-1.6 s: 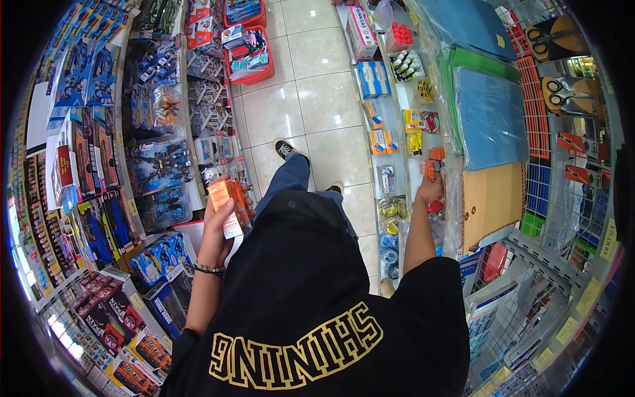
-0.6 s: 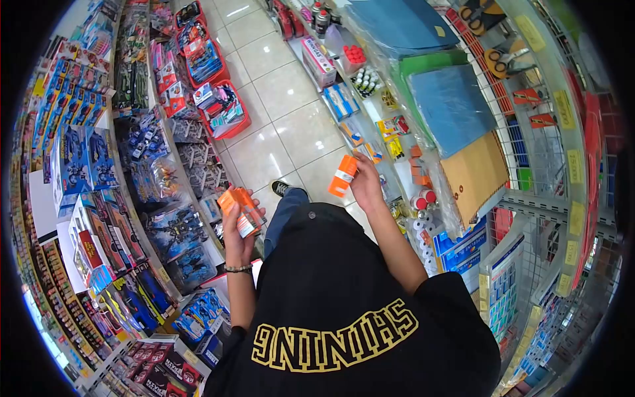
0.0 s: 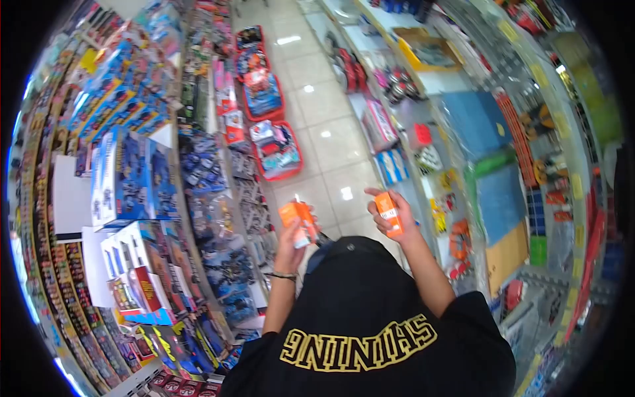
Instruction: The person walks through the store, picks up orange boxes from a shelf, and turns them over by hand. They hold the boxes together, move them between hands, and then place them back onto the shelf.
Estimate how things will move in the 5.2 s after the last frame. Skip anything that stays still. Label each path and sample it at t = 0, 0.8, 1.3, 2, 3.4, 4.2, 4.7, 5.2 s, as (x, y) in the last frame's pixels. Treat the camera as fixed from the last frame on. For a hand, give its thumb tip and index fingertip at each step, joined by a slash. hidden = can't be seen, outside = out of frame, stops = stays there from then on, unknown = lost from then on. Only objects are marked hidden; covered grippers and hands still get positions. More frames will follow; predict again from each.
bunch of orange and white boxes: (298, 222) (265, 179) (281, 192) (246, 68) (288, 46) (254, 45) (250, 45) (254, 51)
orange Hi-Q box: (388, 213) (343, 103) (353, 55) outside (254, 48) (246, 52) stops
left hand: (297, 217)/(299, 202) (273, 175)/(264, 176) (289, 186)/(274, 195) (252, 63)/(244, 72) (290, 42)/(288, 50) (251, 45)/(254, 51) (248, 44)/(248, 49) (252, 50)/(252, 53)
right hand: (394, 188)/(370, 190) (337, 100)/(334, 102) (350, 55)/(349, 55) outside (260, 49)/(260, 47) stops

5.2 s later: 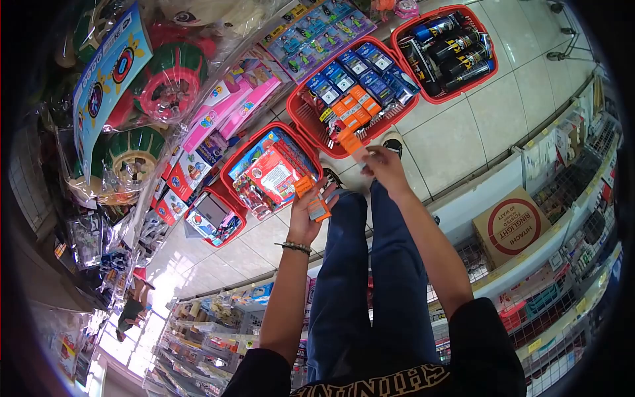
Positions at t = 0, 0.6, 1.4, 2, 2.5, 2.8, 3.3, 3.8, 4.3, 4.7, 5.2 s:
bunch of orange and white boxes: (313, 198) (319, 208) (337, 159) (326, 177) (326, 169) (343, 152) (352, 118) (342, 101) stops
orange and white box: (354, 147) (356, 110) (355, 109) (355, 109) (355, 109) (355, 109) (355, 109) (355, 109) (355, 109) (355, 109) hidden
small orange box: hidden hidden (343, 158) (338, 122) (343, 121) (343, 121) (343, 121) (343, 121) (343, 121) (343, 121) hidden
left hand: (314, 189)/(316, 177) (322, 202)/(323, 195) (333, 147)/(340, 144) (323, 167)/(331, 172) (323, 164)/(328, 164) (341, 150)/(339, 150) (339, 130)/(339, 130) (333, 115)/(321, 113) (337, 120)/(324, 117) (312, 263)/(303, 251) (314, 348)/(311, 343)
right hand: (364, 157)/(363, 153) (366, 115)/(366, 117) (359, 161)/(353, 158) (352, 122)/(352, 125) (368, 131)/(369, 133) (346, 169)/(352, 155) (363, 123)/(362, 108) (357, 112)/(359, 97) (370, 136)/(371, 118) (431, 193)/(432, 184) (497, 247)/(494, 235)

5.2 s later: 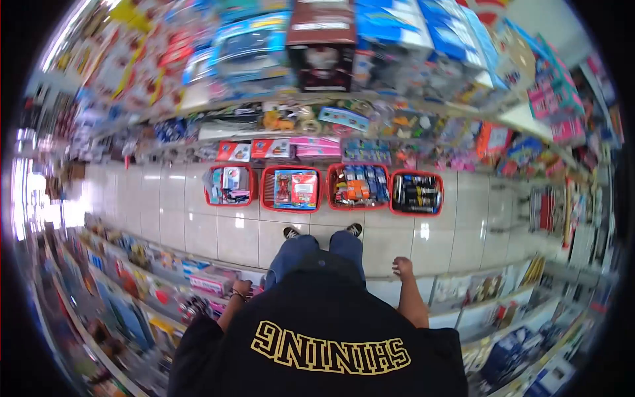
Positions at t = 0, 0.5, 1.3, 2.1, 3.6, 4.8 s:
left hand: (254, 285)/(252, 284) (233, 274)/(238, 277) (184, 276)/(188, 276) (125, 257)/(126, 256) (140, 241)/(144, 243) (118, 188)/(120, 189)
right hand: (395, 260)/(395, 257) (342, 248)/(343, 250) (256, 215)/(258, 216) (153, 197)/(155, 195) (103, 239)/(105, 240) (122, 273)/(121, 276)

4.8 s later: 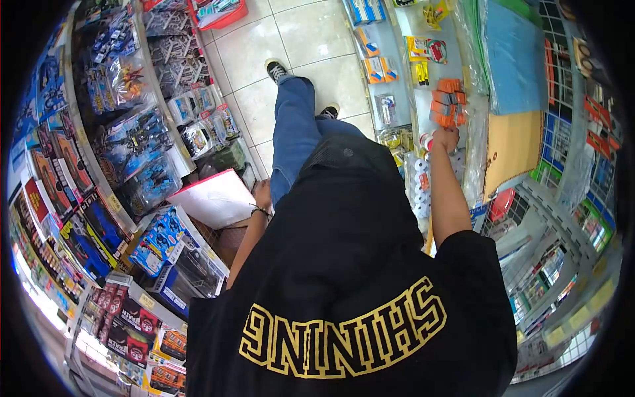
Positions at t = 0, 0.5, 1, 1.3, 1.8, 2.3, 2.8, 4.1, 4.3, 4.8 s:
orange and white carton: (443, 118) (443, 118) (444, 118) (447, 128) (385, 108) (298, 100) (239, 147) (243, 148) (243, 141) (244, 129)
orange Hi-Q box: hidden hidden hidden hidden hidden hidden (447, 117) (445, 125) (447, 130) (398, 130)
left hand: (266, 177)/(270, 178) (258, 177)/(261, 179) (245, 185)/(248, 187) (241, 171)/(243, 173) (303, 100)/(298, 85) (304, 113)/(299, 105) (244, 150)/(243, 150) (248, 152)/(247, 150) (248, 144)/(247, 143) (249, 134)/(252, 125)
right hand: (440, 122)/(449, 125) (441, 119)/(447, 124) (439, 123)/(447, 125) (440, 131)/(448, 132) (399, 115)/(404, 106) (370, 107)/(373, 97) (441, 121)/(448, 125) (444, 127)/(446, 131) (446, 128)/(446, 136) (408, 133)/(412, 131)

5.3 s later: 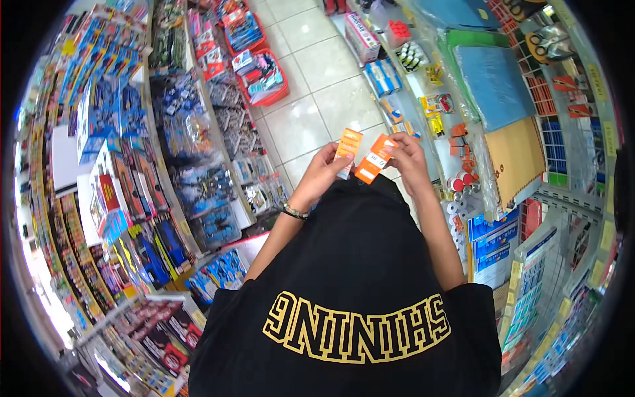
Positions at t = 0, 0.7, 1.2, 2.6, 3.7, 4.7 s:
orange and white carton: (347, 152) (341, 122) (336, 111) (326, 120) (288, 121) (295, 134)
orange Hi-Q box: (375, 159) (386, 138) (382, 133) (362, 139) (304, 119) (312, 129)
left hand: (351, 154)/(351, 151) (343, 124)/(350, 124) (337, 112)/(347, 113) (327, 110)/(340, 117) (304, 124)/(305, 119) (311, 132)/(308, 128)
right hand: (389, 147)/(388, 140) (398, 120)/(383, 109) (406, 121)/(379, 106) (381, 127)/(361, 116) (448, 158)/(450, 161) (454, 150)/(469, 153)

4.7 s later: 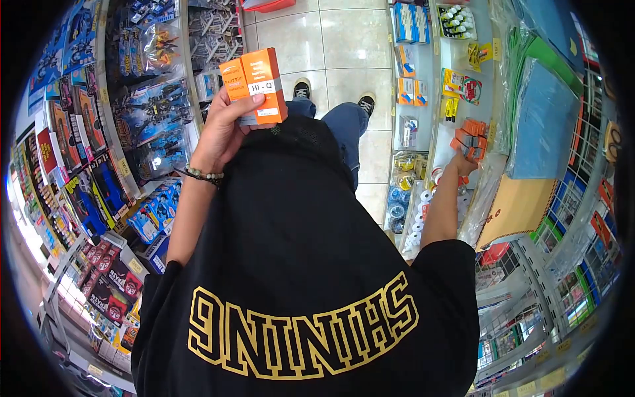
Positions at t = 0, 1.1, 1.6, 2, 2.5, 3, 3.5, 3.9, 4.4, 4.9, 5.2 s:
orange and white carton: (237, 89) (182, 80) (175, 87) (171, 86) (174, 88) (172, 96) (169, 99) (177, 92) (169, 94) (164, 95) (171, 95)
orange Hi-Q box: (265, 86) (206, 77) (196, 86) (194, 88) (198, 89) (193, 99) (185, 99) (193, 87) (190, 102) (188, 105) (197, 109)
orange and white carton: (464, 149) (384, 124) (277, 131) (223, 140) (201, 128) (206, 116) (200, 109) (186, 108) (174, 111) (171, 104) (177, 101)
left hand: (260, 93)/(263, 80) (193, 94)/(217, 62) (181, 96)/(204, 69) (179, 95)/(202, 71) (179, 95)/(199, 73) (175, 102)/(199, 80) (168, 103)/(193, 81) (171, 92)/(199, 72) (167, 122)/(199, 77) (158, 103)/(196, 77) (163, 96)/(202, 75)
right hand: (457, 145)/(471, 157) (401, 125)/(409, 118) (309, 105)/(240, 88) (222, 115)/(188, 102) (199, 142)/(206, 90) (191, 113)/(219, 70) (184, 108)/(210, 68) (175, 106)/(195, 64) (169, 114)/(174, 79) (178, 110)/(194, 65) (197, 100)/(211, 59)

